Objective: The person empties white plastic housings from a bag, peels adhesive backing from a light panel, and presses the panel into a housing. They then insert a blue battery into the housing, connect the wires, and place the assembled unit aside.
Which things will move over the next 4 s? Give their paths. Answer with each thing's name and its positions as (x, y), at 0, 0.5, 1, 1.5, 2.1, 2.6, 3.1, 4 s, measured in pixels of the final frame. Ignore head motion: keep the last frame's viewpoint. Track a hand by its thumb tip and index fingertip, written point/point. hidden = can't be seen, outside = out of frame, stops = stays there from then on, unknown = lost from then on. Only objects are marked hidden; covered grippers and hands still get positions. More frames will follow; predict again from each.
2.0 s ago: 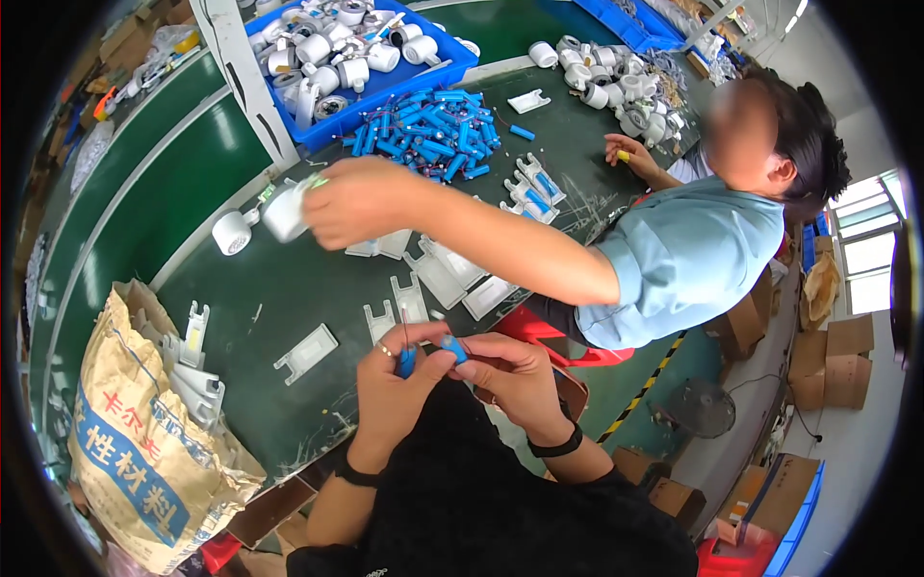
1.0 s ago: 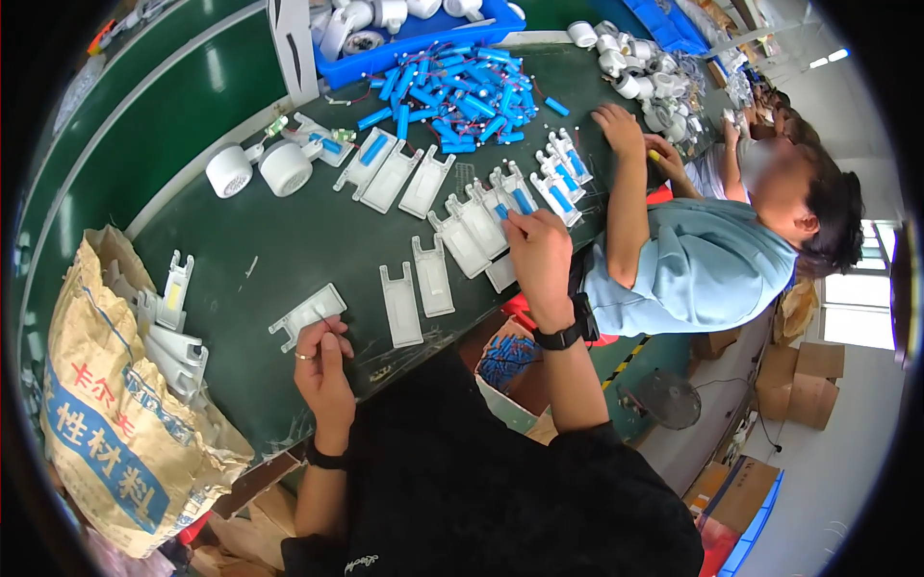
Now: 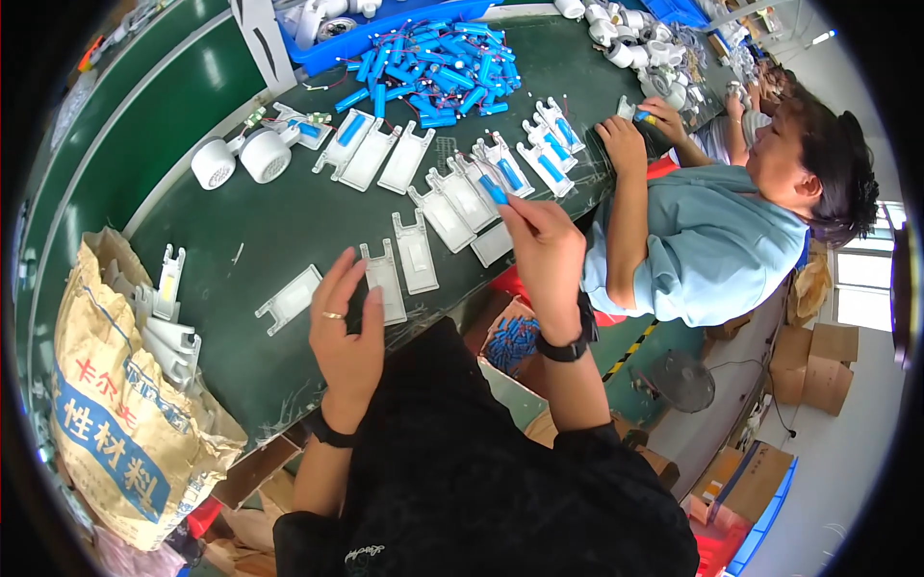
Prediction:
blue battery with wires: (492, 189) (464, 194) (465, 203) stops
blue battery with wires: hidden hidden hidden hidden (217, 266) (256, 369) (283, 292) (293, 239)
blue battery with wires: hidden hidden hidden hidden hidden hidden (406, 98) (438, 140)
left hand: (376, 292)/(365, 264) (337, 292)/(336, 270) (346, 297)/(344, 275) (360, 104)/(360, 93) (208, 255)/(219, 233) (265, 369)/(263, 350) (304, 279)/(294, 272) (323, 222)/(313, 205)
right hand: (512, 212)/(515, 196) (473, 208)/(478, 202) (513, 120)/(512, 105) (457, 102)/(445, 89) (371, 69)/(365, 67) (407, 103)/(385, 99) (427, 115)/(413, 104) (447, 153)/(452, 142)

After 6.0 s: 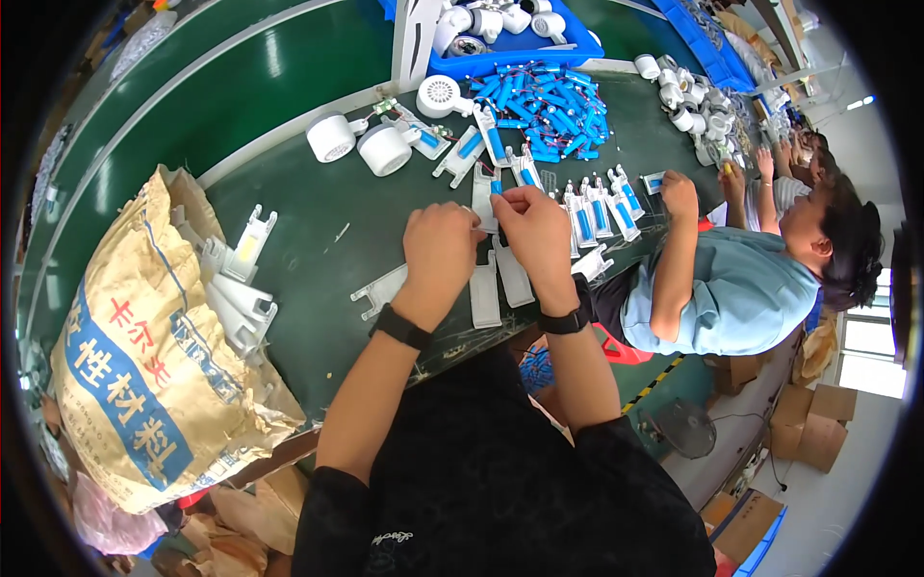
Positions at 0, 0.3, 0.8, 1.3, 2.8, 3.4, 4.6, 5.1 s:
blue battery with wires: hidden hidden hidden hidden (696, 113) (563, 322) (615, 276) (603, 267)
blue battery with wires: hidden hidden hidden hidden (585, 23) (500, 328) hidden hidden
left hand: (473, 232)/(470, 224) (476, 231)/(481, 236) (480, 226)/(480, 234) (477, 224)/(479, 206) (595, 31)/(588, 21) (548, 335)/(545, 302) (579, 314)/(587, 293) (446, 352)/(446, 340)
right hand: (499, 198)/(508, 200) (500, 206)/(510, 208) (494, 206)/(506, 210) (598, 167)/(599, 163) (695, 117)/(692, 108) (563, 337)/(565, 310) (611, 281)/(613, 278) (597, 265)/(606, 273)

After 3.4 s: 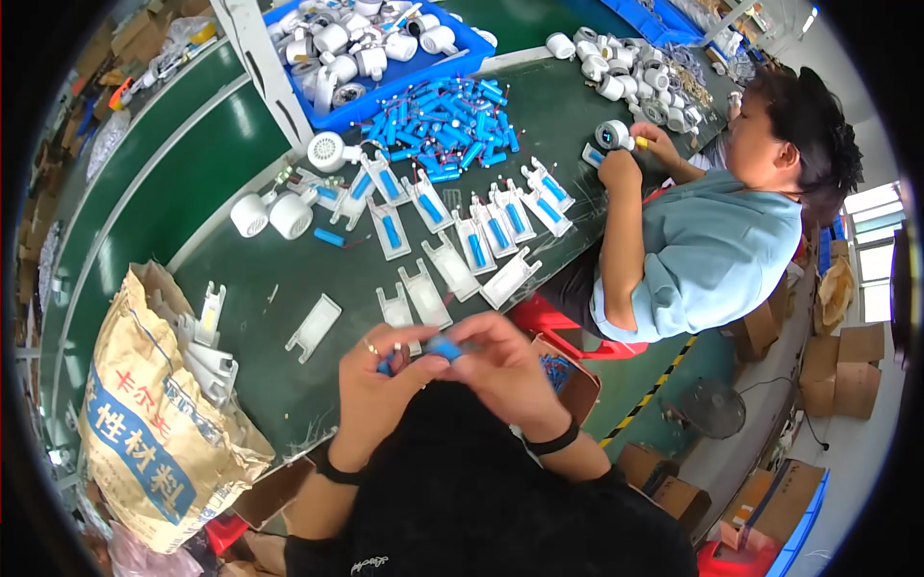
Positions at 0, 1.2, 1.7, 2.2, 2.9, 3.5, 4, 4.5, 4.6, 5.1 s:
blue battery with wires: (445, 348) (546, 281) (538, 274) (538, 266) stops
blue battery with wires: (387, 362) hidden hidden (357, 410) (430, 364) (471, 275) (454, 267) (461, 275) stops
blue battery with wires: hidden hidden hidden (355, 390) (374, 368) (366, 375) (345, 374) (375, 372) (380, 363) (432, 297)
left hand: (440, 362)/(431, 330) (512, 329)/(515, 306) (378, 387)/(373, 376) (341, 368)/(368, 374) (396, 372)/(384, 335) (399, 357)/(380, 334) (370, 358)/(357, 336) (348, 354)/(382, 333) (356, 353)/(391, 330) (430, 354)/(371, 293)
right hand: (457, 361)/(456, 334) (547, 286)/(554, 281) (536, 272)/(549, 278) (555, 264)/(573, 260) (431, 379)/(427, 356) (479, 286)/(483, 273) (457, 277)/(464, 269) (383, 391)/(384, 361) (391, 378)/(392, 359) (440, 305)/(445, 297)

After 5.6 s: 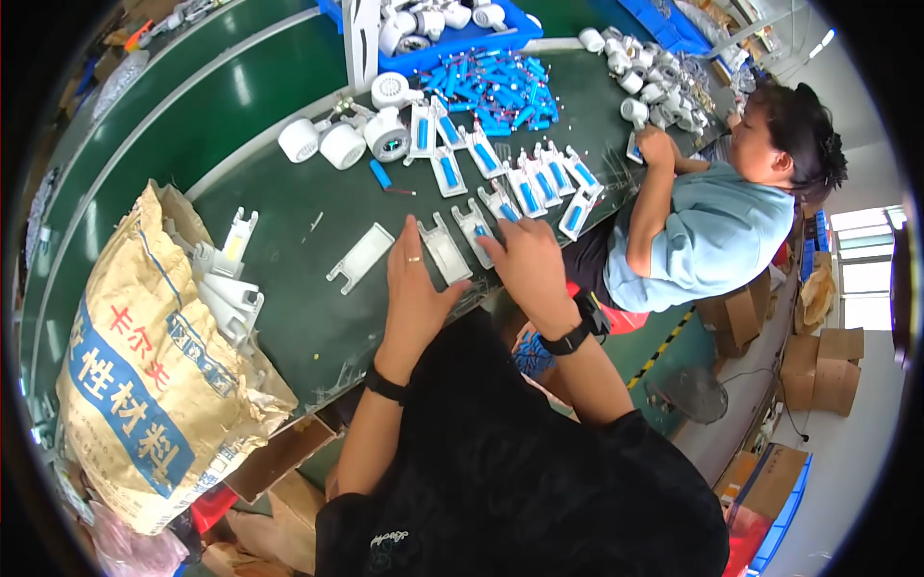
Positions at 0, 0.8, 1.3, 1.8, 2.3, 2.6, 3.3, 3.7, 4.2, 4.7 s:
blue battery with wires: hidden (552, 103) (492, 232) (472, 238) (455, 244) (451, 243) (455, 247) (445, 245) stops
white fan head with wired housing: (342, 146) (342, 146) (342, 146) (342, 146) (342, 146) (342, 146) (342, 146) (342, 146) (281, 192) (238, 224)
white fan head with wired housing: (299, 140) (299, 140) (299, 140) (299, 140) (299, 140) (299, 140) (299, 140) (299, 140) (272, 150) (262, 164)
white fan head with grey face and housing: (387, 136) (387, 136) (387, 136) (387, 136) (387, 136) (387, 136) (387, 136) (387, 136) (354, 184) (295, 229)
left hand: (462, 285)/(409, 219) (452, 291)/(409, 222) (498, 254)/(492, 200) (482, 304)/(455, 253) (446, 284)/(410, 202) (446, 274)/(410, 196) (358, 279)/(326, 235) (346, 182)/(327, 140) (266, 211)/(287, 167) (231, 212)/(248, 175)
right hand: (491, 240)/(501, 234) (564, 112)/(567, 107) (529, 230)/(492, 179) (470, 266)/(457, 247) (459, 250)/(460, 237) (450, 250)/(452, 243) (441, 240)/(439, 224) (430, 142)/(432, 114) (435, 93)/(435, 72) (461, 114)/(465, 101)

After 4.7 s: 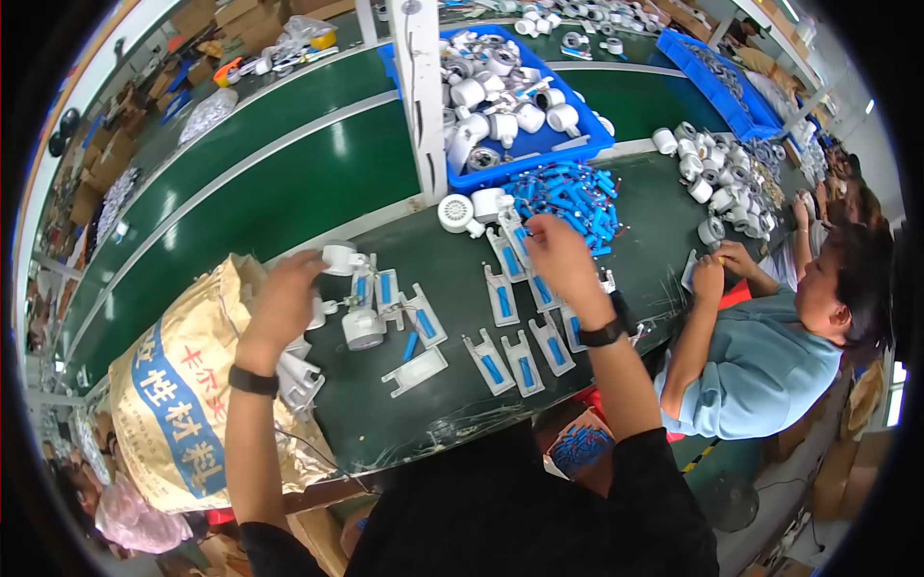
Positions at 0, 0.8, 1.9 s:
white fan head with wired housing: (456, 213) (389, 242) hidden
white fan head with wired housing: (488, 203) (477, 209) (462, 232)
left hand: (307, 299)/(325, 270) (381, 242)/(397, 212) (423, 248)/(421, 237)
right hand: (527, 240)/(533, 226) (495, 200)/(486, 183) (491, 253)/(490, 236)

